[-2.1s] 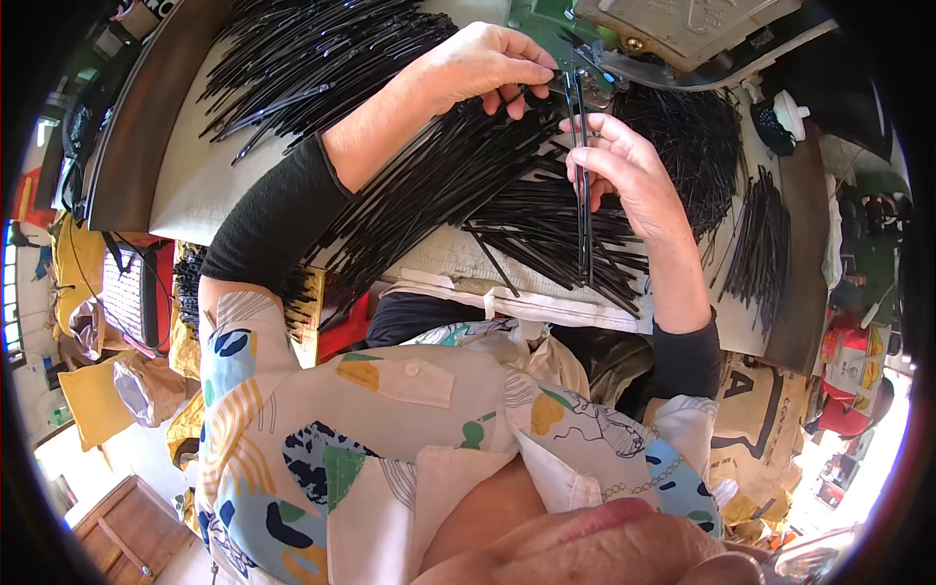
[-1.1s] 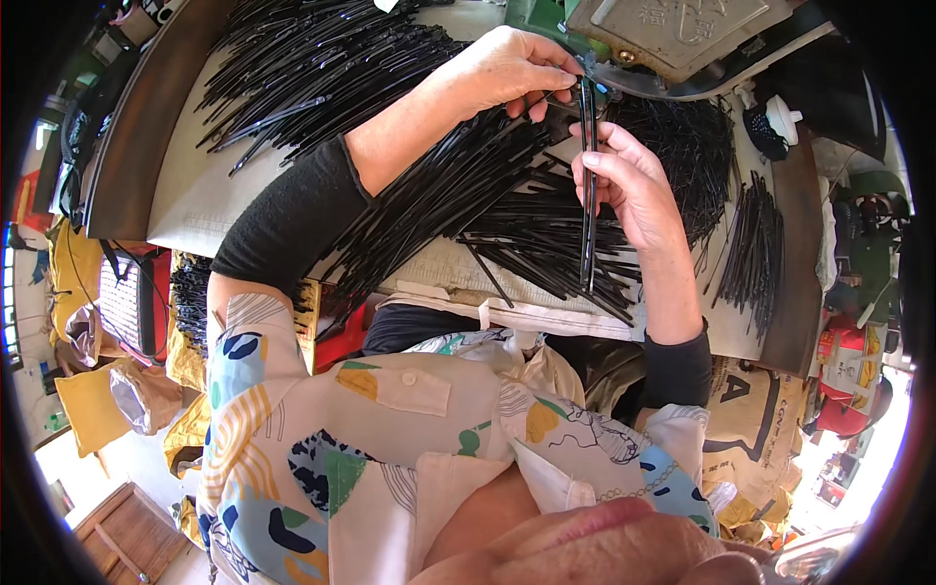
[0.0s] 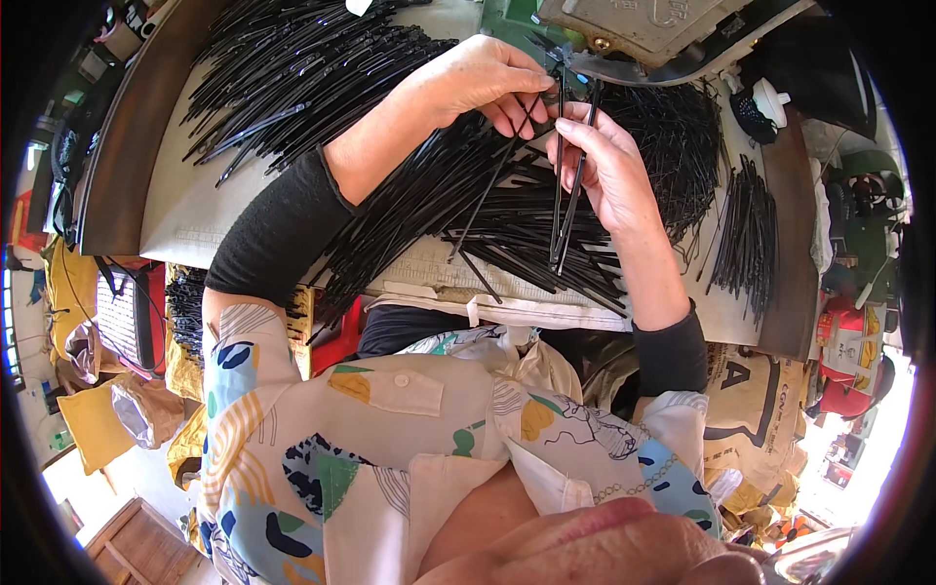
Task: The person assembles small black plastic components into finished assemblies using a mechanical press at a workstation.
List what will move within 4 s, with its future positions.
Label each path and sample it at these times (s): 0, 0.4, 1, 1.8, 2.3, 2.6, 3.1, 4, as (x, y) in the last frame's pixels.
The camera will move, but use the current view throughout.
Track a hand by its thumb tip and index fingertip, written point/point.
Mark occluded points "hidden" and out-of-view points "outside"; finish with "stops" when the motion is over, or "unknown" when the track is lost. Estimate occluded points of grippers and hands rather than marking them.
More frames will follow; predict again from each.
black folding rib assembly: (562, 183) (560, 182) (559, 180) (710, 236) hidden hidden hidden hidden
short black channel rib: hidden hidden hidden hidden hidden (565, 157) (570, 131) (539, 114)
left hand: (558, 80)/(552, 96) (562, 81)/(550, 104) (561, 76)/(545, 102) (557, 120)/(552, 124) (547, 156)/(547, 146) (551, 152)/(548, 141) (561, 144)/(555, 133) (550, 120)/(545, 127)
right hand: (569, 120)/(555, 116) (566, 117)/(553, 115) (563, 111)/(551, 112) (710, 181)/(699, 171) (666, 185)/(667, 167) (646, 181)/(647, 173) (649, 178)/(646, 161) (601, 111)/(601, 107)

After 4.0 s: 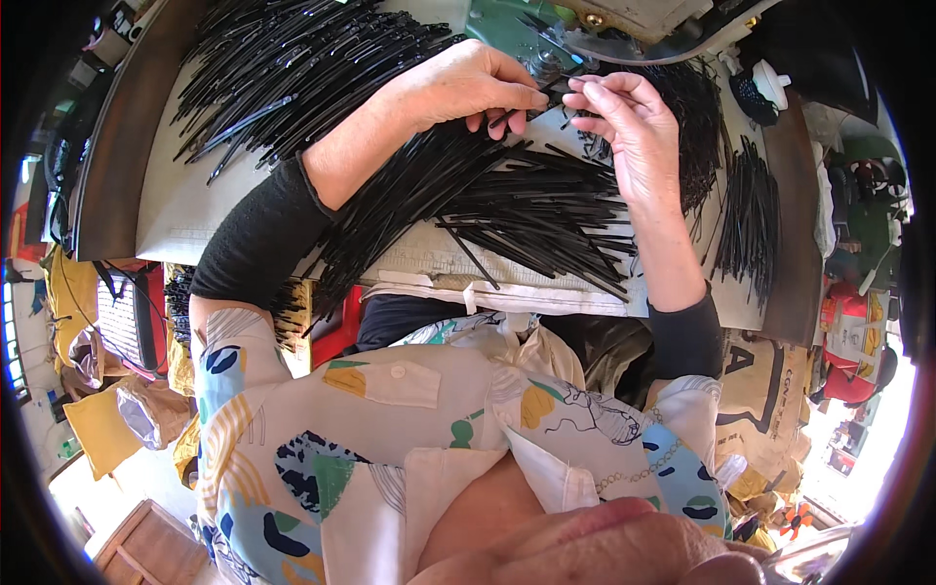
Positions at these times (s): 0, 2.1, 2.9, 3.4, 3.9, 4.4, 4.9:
short black channel rib: (532, 94) (518, 68) (518, 62) (521, 62) (553, 78) (600, 109) (624, 141)
thin black wire link: (573, 80) hidden (565, 71) (567, 72) (609, 72) (621, 74) (601, 83)
left hand: (544, 99)/(539, 107) (524, 70)/(522, 84) (526, 66)/(519, 79) (526, 66)/(519, 81) (541, 77)/(540, 91) (388, 85)/(390, 73) (286, 88)/(290, 72)

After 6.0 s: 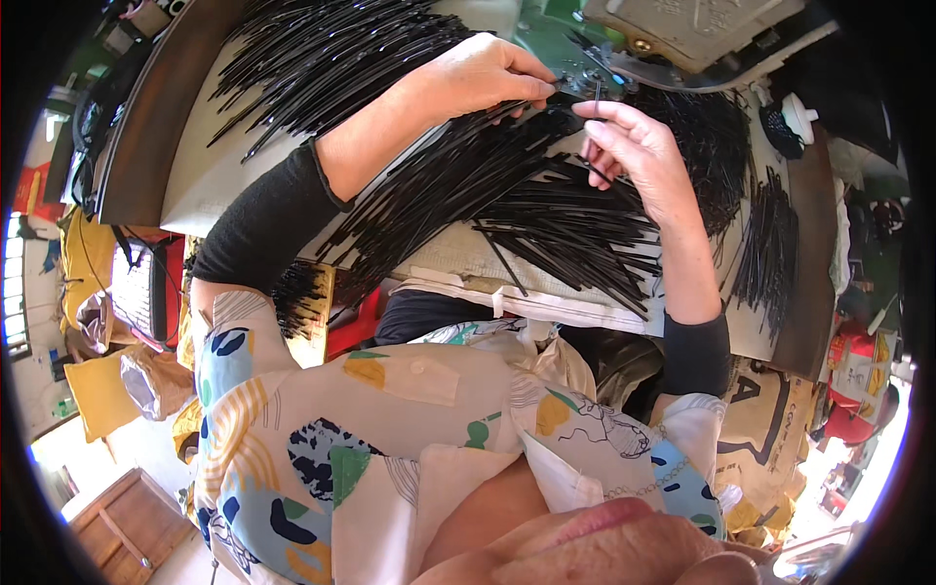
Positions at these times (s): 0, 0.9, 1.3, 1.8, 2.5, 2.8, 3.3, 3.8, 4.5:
short black channel rib: (603, 174) (627, 186) (626, 185) (622, 185) (621, 184) (589, 169) (590, 127) (606, 105) (611, 73)
thin black wire link: (597, 107) (605, 101) (601, 102) (601, 101) (600, 103) (580, 121) hidden hidden hidden
black folding rib assembly: (475, 117) (505, 115) (504, 120) (506, 121) (511, 111) (516, 120) (539, 116) (571, 108) (575, 65)
left hand: (545, 96)/(549, 90) (581, 69)/(594, 62) (585, 73)/(597, 68) (584, 72)/(596, 68) (587, 76)/(580, 93) (595, 81)/(583, 98) (581, 116)/(557, 126) (586, 111)/(561, 119) (572, 58)/(563, 79)
right hand: (596, 124)/(579, 115) (605, 118)/(587, 110) (603, 119)/(583, 111) (600, 116)/(581, 108) (602, 118)/(579, 112) (574, 155)/(554, 160) (594, 133)/(583, 139) (642, 106)/(617, 93) (675, 100)/(660, 89)

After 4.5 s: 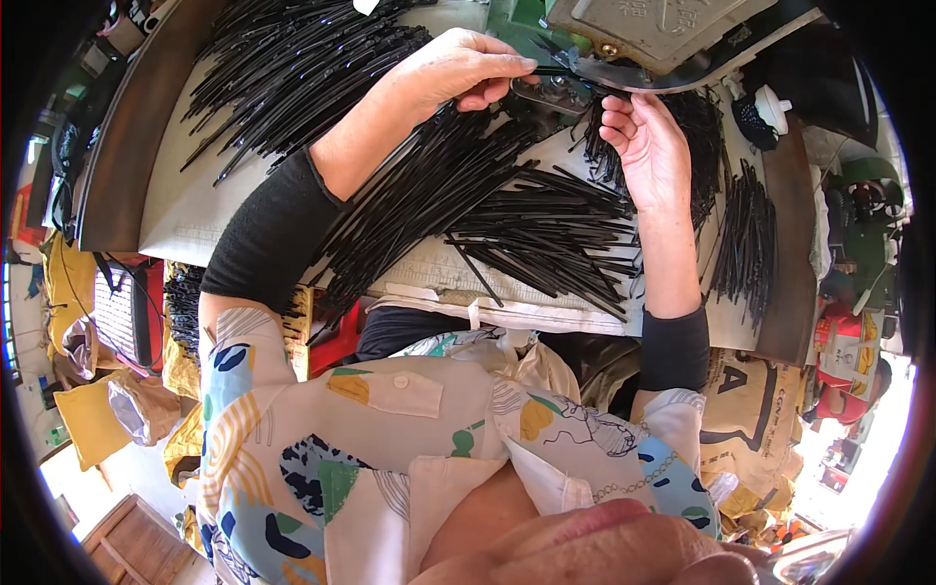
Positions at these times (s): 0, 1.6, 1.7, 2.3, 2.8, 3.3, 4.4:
black folding rib assembly: (541, 72) (565, 98) (569, 96) (558, 186) (562, 184) (570, 183) (543, 186)
left hand: (537, 64)/(529, 86) (517, 109)/(500, 89) (500, 97)/(488, 73) (534, 84)/(540, 80) (549, 80)/(557, 75) (557, 74)/(555, 77) (537, 75)/(536, 88)
right hand: (644, 101)/(628, 90) (583, 131)/(583, 115) (584, 134)/(582, 117) (553, 157)/(538, 141) (563, 144)/(546, 131) (572, 140)/(551, 127) (553, 119)/(539, 119)

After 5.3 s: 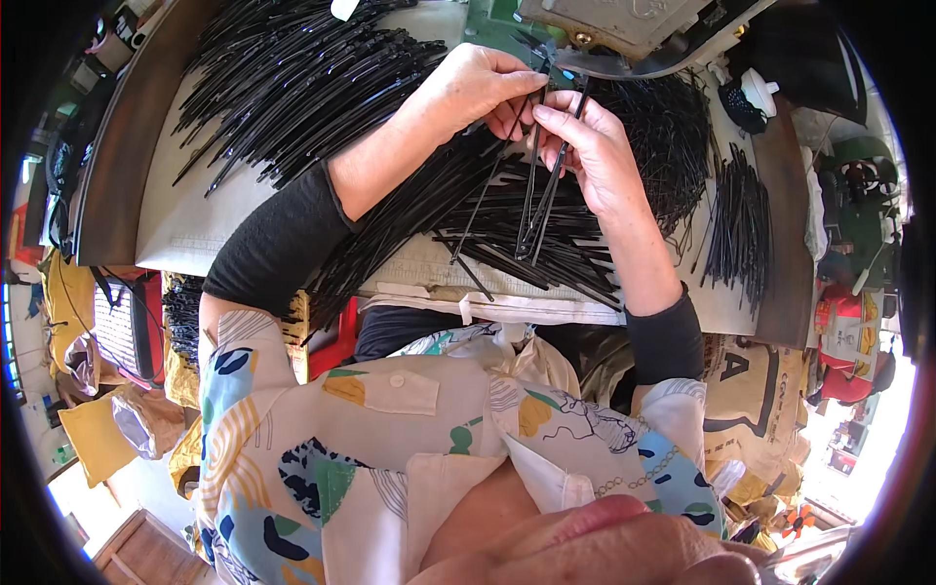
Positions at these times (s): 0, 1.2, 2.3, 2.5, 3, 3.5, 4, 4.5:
black folding rib assembly: (538, 183) (526, 182) (555, 172) (556, 173) (551, 177) (553, 177) (552, 178) (550, 163)
left hand: (547, 79)/(539, 99) (537, 74)/(521, 99) (549, 74)/(533, 103) (548, 76)/(534, 103) (546, 83)/(529, 112) (548, 78)/(529, 107) (534, 72)/(523, 99) (514, 60)/(508, 73)
right hand: (544, 108)/(536, 115) (539, 100)/(527, 113) (552, 102)/(545, 111) (553, 102)/(545, 109) (547, 106)/(538, 115) (548, 101)/(539, 109) (549, 95)/(536, 113) (543, 132)/(520, 141)

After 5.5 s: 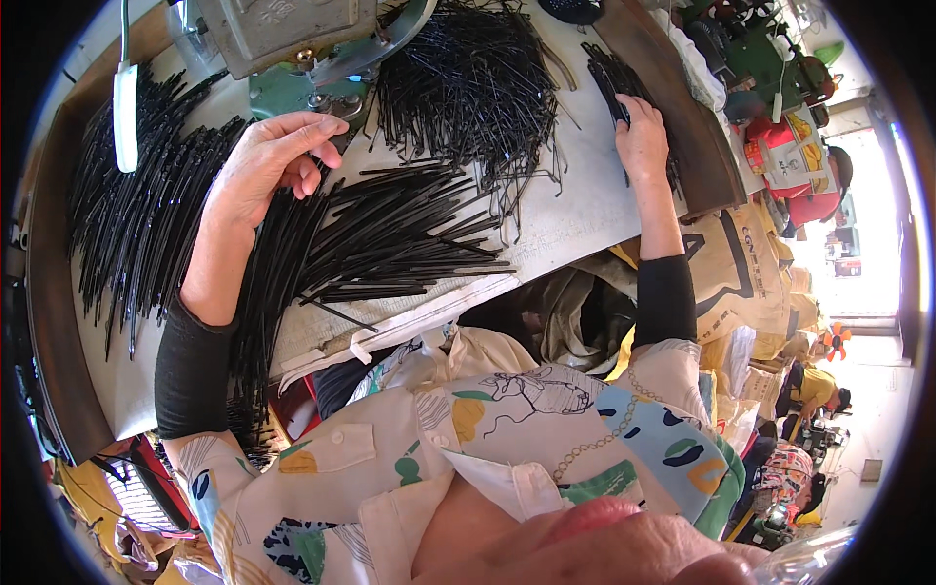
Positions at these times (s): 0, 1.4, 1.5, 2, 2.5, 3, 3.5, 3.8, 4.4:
thin black wire link: hidden (544, 83) (527, 89) (393, 82) (367, 134) (350, 144) (355, 132) (366, 122) (359, 123)
short black channel rib: hidden hidden (345, 181) (334, 178) (319, 177) (319, 175) (298, 156) (300, 145) (305, 132)
left hand: (328, 120)/(340, 131) (357, 175)/(356, 160) (360, 188)/(357, 169) (352, 179)/(348, 173) (320, 162)/(321, 165) (335, 164)/(334, 162) (310, 134)/(318, 147) (309, 124)/(321, 133) (311, 125)/(322, 131)
right hand: (621, 121)/(620, 97) (549, 95)/(544, 87) (532, 90)/(528, 89) (403, 114)/(401, 116) (377, 130)/(380, 124) (359, 139)/(363, 133) (378, 136)/(368, 130) (389, 141)/(376, 138) (385, 143)/(370, 144)

